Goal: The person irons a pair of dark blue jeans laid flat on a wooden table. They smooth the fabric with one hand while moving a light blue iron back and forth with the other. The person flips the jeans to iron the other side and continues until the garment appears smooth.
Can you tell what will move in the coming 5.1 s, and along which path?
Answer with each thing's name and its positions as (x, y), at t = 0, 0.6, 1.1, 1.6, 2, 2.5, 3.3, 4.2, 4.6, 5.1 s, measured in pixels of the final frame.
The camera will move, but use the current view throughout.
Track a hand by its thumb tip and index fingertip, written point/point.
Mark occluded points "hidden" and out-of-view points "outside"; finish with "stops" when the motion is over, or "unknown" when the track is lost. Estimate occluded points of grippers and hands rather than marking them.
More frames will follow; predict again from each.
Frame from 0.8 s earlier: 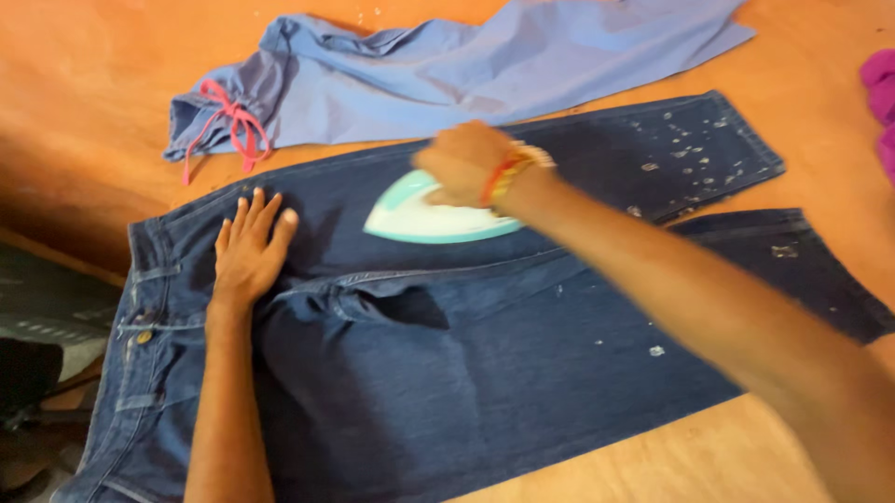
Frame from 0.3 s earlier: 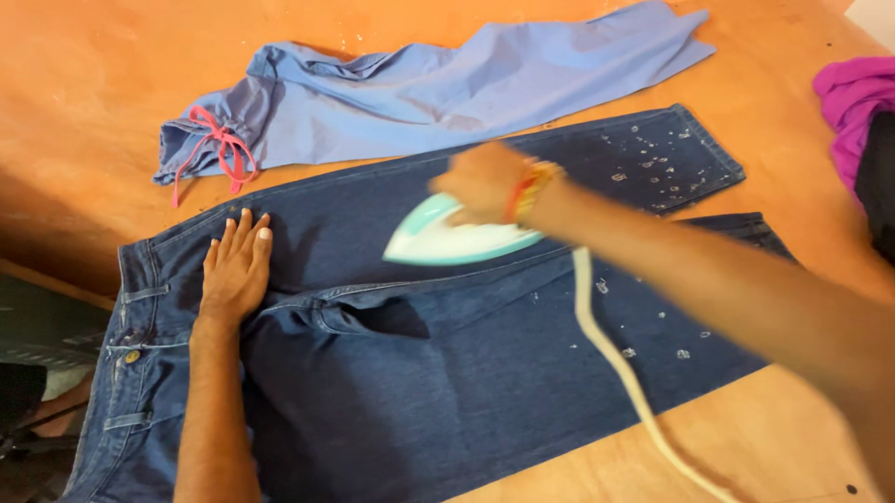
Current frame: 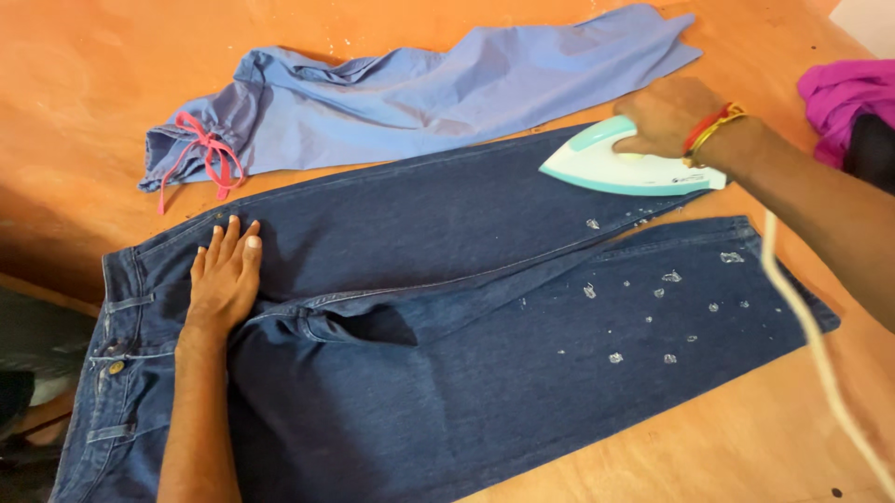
white and light blue iron: (632, 161) (372, 266) (571, 198) (450, 217) (315, 208) (584, 144) (319, 211) (592, 165) (344, 263) (537, 223)
left hand: (256, 242)/(254, 222) (259, 247)/(246, 223) (278, 256)/(249, 220) (286, 261)/(245, 219) (286, 258)/(230, 217) (274, 258)/(231, 220) (254, 245)/(234, 221) (269, 257)/(229, 221) stops
right hand: (612, 154)/(617, 125) (357, 268)/(365, 236) (553, 194)/(553, 160) (435, 212)/(445, 180) (288, 200)/(291, 174) (566, 136)/(572, 106) (295, 206)/(300, 180) (576, 157)/(573, 124) (328, 259)/(335, 225) (524, 220)/(519, 179)

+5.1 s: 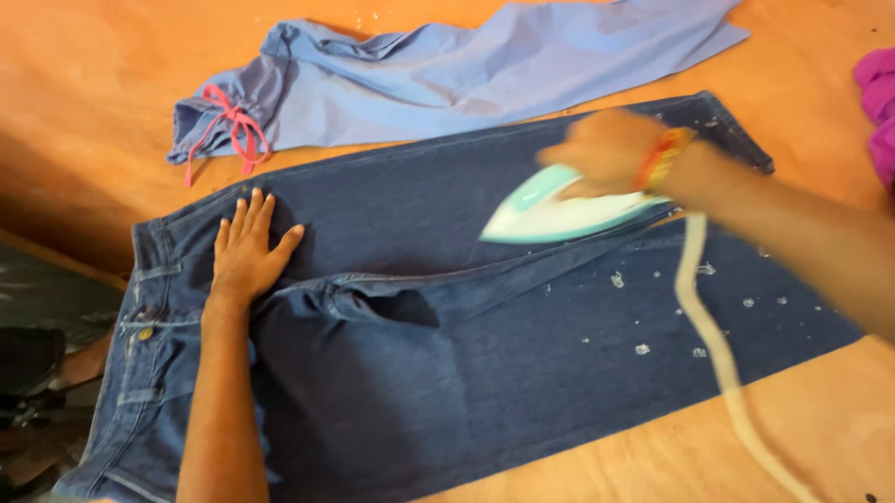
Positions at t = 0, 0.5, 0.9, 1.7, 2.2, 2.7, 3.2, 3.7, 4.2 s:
white and light blue iron: (573, 207) (583, 179) (352, 200) (673, 126) (721, 282) (510, 302) (731, 269) (567, 384) (713, 328)
left hand: (300, 232)/(266, 195) (301, 231)/(264, 196) (296, 232)/(259, 199) (306, 218)/(287, 199) (440, 370)/(443, 343) (416, 323)/(417, 276) (426, 331)/(417, 279) (427, 329)/(419, 279) (422, 329)/(411, 278)
right hand: (560, 204)/(557, 162) (568, 173)/(569, 139) (326, 185)/(330, 168) (659, 114)/(672, 84) (706, 276)/(703, 230) (492, 303)/(503, 270) (717, 262)/(714, 220) (554, 372)/(563, 340) (718, 326)/(709, 274)

